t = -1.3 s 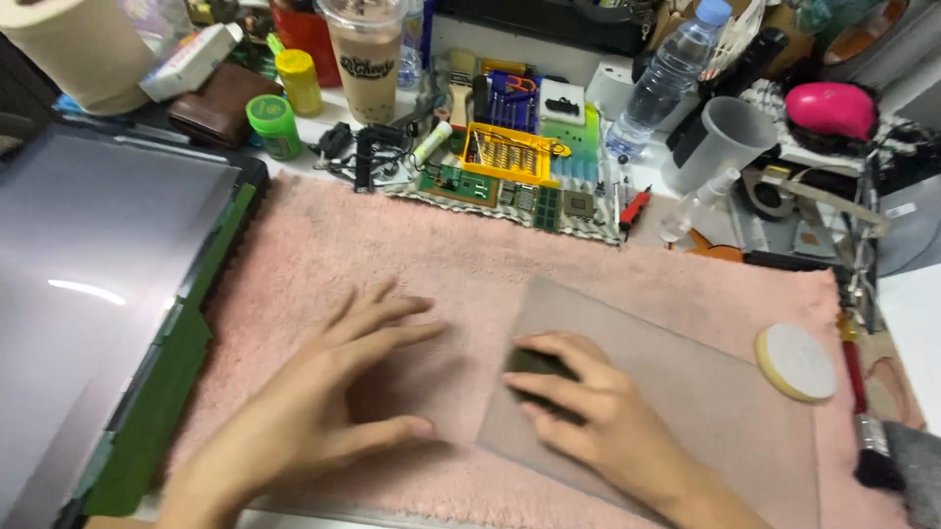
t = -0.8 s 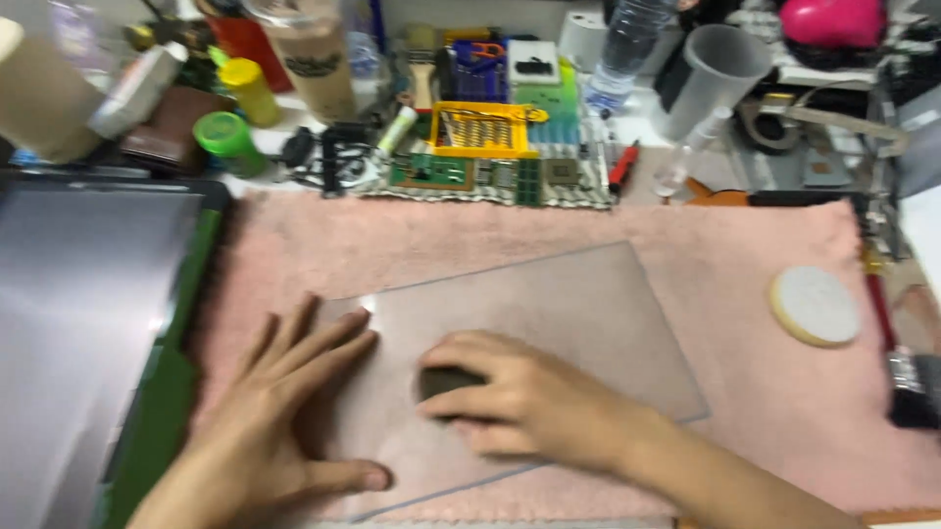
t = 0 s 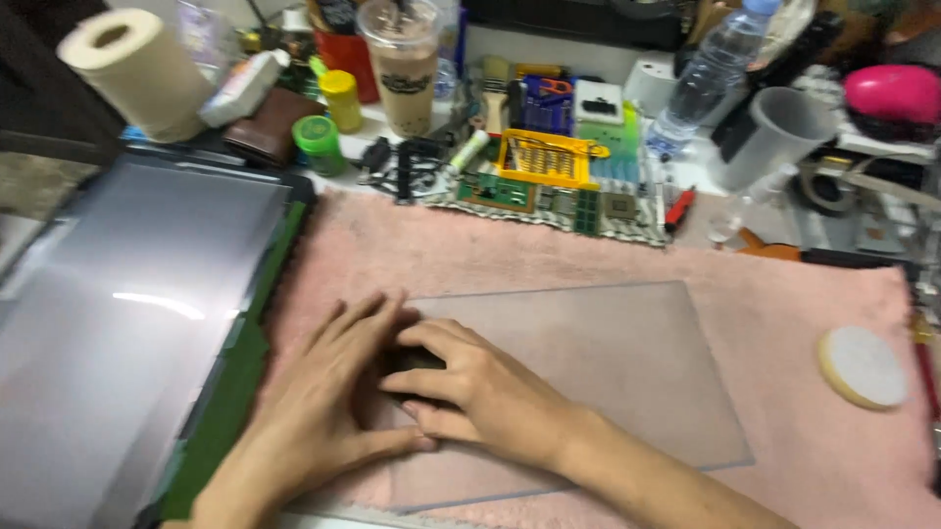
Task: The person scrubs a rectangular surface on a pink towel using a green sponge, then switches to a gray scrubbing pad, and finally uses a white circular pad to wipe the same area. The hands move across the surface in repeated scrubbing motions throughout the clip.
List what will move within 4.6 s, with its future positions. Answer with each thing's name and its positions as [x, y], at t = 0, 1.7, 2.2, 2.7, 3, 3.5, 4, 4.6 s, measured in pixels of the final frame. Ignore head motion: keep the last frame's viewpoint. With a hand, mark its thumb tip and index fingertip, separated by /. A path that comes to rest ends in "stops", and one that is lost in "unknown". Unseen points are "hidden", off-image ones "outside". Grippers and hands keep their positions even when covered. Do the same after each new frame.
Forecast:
dark green round sponge: [422, 370] [771, 286] stops
gray scrubbing pad: outside outside outside outside outside outside [852, 374] [457, 322]
right hand: [404, 416]/[381, 386] [796, 300]/[810, 259] outside [750, 213]/[813, 154] [763, 234]/[811, 188] outside [820, 333]/[830, 316] [444, 299]/[468, 284]

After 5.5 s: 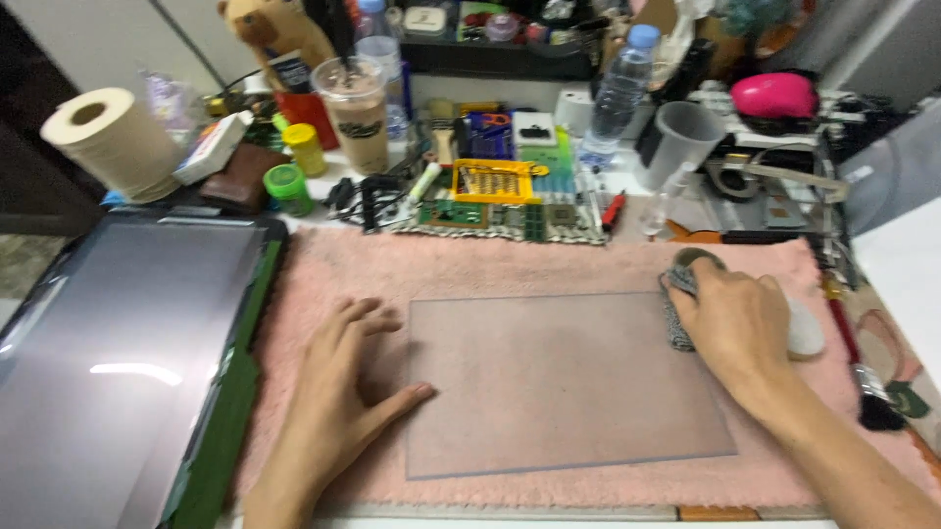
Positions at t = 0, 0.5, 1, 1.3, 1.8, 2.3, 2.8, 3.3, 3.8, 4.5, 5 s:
gray scrubbing pad: [681, 307] [422, 360] [691, 337] [594, 360] [492, 400] [696, 386] [482, 457] [760, 426] [597, 395] [590, 397] [444, 288]
left hand: [429, 393]/[399, 329] [445, 437]/[405, 314] [445, 435]/[420, 326] [406, 361]/[429, 344] [374, 357]/[429, 342] [400, 361]/[428, 357] [393, 366]/[428, 352] [414, 373]/[444, 348] [615, 439]/[598, 409] [583, 407]/[580, 387] [408, 372]/[385, 307]
right hand: [662, 279]/[698, 285] [419, 337]/[425, 320] [681, 317]/[700, 318] [573, 328]/[588, 326] [495, 377]/[503, 373] [671, 356]/[701, 353] [468, 433]/[494, 405] [731, 401]/[749, 412] [598, 400]/[634, 387] [604, 394]/[606, 338] [453, 300]/[427, 277]

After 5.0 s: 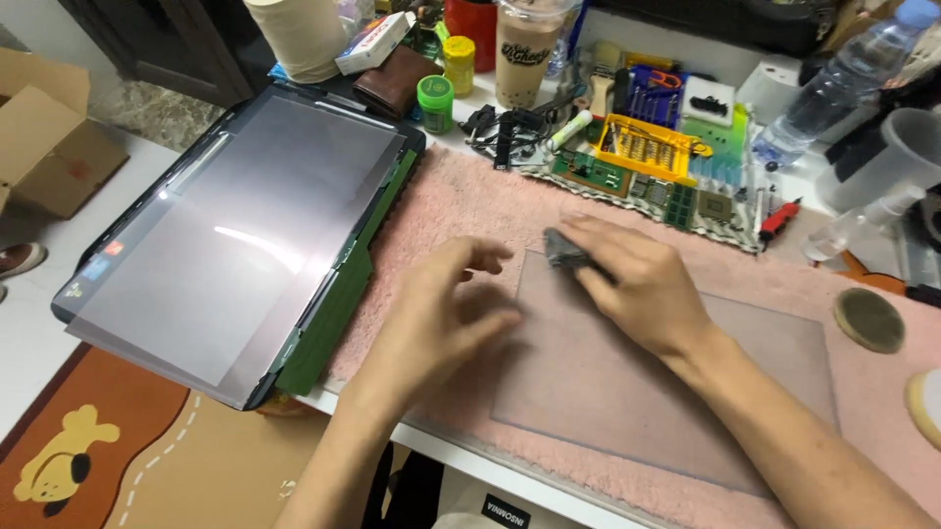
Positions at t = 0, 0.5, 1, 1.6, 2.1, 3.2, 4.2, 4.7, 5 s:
gray scrubbing pad: [570, 251] [556, 275] [557, 307] [547, 475] [607, 317] [657, 480] [797, 363] outside outside
left hand: [515, 323]/[513, 252] [526, 283]/[529, 212] [519, 274]/[533, 222] [532, 299]/[551, 274] [542, 312]/[561, 261] [630, 348]/[641, 290] [678, 370]/[693, 320] [663, 371]/[679, 317] [642, 371]/[653, 312]
right hand: [574, 266]/[557, 234] [544, 292]/[524, 251] [561, 327]/[523, 281] [577, 470]/[525, 441] [635, 350]/[579, 294] outside/[628, 451] [859, 411]/[798, 357] outside/[789, 528] outside

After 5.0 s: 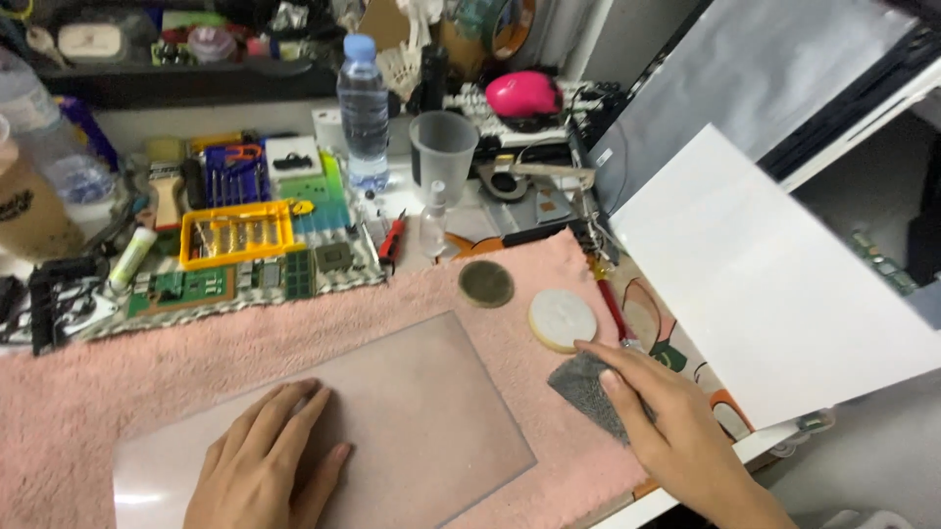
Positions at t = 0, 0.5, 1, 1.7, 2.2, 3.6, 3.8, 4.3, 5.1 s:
white and yellow round pad: [562, 319] [563, 319] [293, 438] [209, 452] [196, 465] [290, 443] [312, 400] [323, 431] [363, 418]
left hand: [345, 455]/[325, 390] [174, 472]/[168, 499] outside/[15, 489] outside outside/[24, 439] outside/[125, 478] outside/[126, 482] outside/[133, 478] outside/[141, 464]
right hand: [604, 380]/[575, 351] [543, 342]/[554, 298] [254, 507]/[220, 470] [140, 526]/[98, 505] outside/[85, 519] [266, 483]/[221, 466] [284, 443]/[246, 428] [312, 456]/[268, 443] [356, 440]/[316, 424]

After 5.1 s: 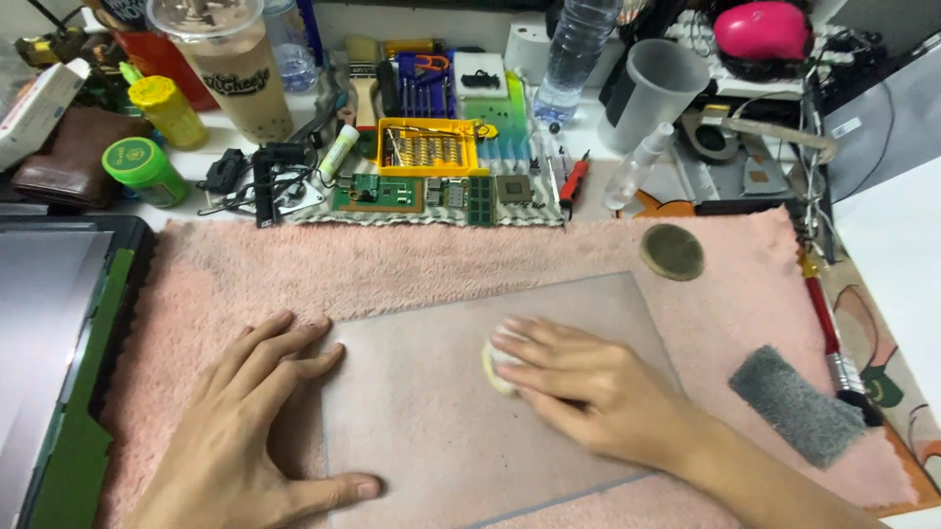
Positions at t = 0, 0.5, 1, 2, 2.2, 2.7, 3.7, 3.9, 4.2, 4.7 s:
white and yellow round pad: [518, 361] [585, 330] [599, 295] [383, 410] [356, 452] [408, 407] [452, 428] [455, 372] [509, 363] [521, 367]
left hand: [374, 500]/[339, 351] [374, 499]/[340, 352] [365, 493]/[335, 351] outside/[345, 375] outside/[345, 378] outside/[341, 357] outside/[340, 342] outside/[341, 336] outside/[340, 341] [365, 528]/[341, 344]
right hand: [528, 385]/[497, 360] [582, 357]/[554, 330] [587, 318]/[565, 290] [386, 459]/[349, 426] [366, 502]/[327, 480] [402, 446]/[368, 430] [463, 453]/[418, 438] [465, 406]/[422, 392] [507, 394]/[471, 377] [532, 401]/[503, 378]

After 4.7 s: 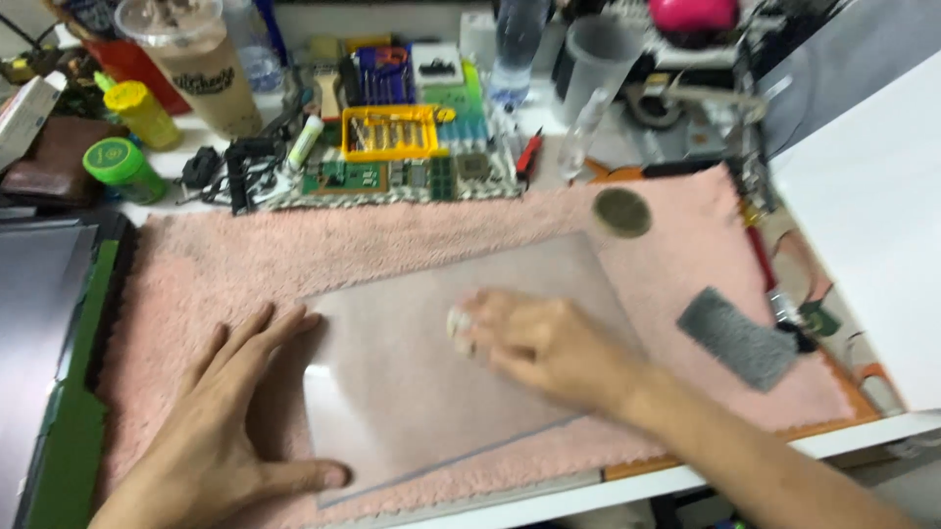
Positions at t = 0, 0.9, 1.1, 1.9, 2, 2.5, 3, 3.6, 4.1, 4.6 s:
white and yellow round pad: [478, 326] [579, 330] [561, 294] [357, 462] [350, 426] [332, 485] [406, 423] [460, 417] [509, 341] [521, 386]
left hand: [343, 487]/[308, 317] [344, 476]/[325, 334] [345, 477]/[326, 334] [313, 372]/[316, 349] [315, 374]/[318, 345] [314, 376]/[317, 348] [315, 366]/[325, 339] [311, 365]/[328, 330] stops
right hand: [490, 356]/[462, 337] [583, 343]/[563, 342] [560, 326]/[540, 292] [352, 491]/[327, 468] [339, 479]/[319, 454] [335, 517]/[312, 505] [398, 454]/[383, 447] [468, 440]/[446, 418] [501, 382]/[476, 366] [524, 409]/[501, 389]

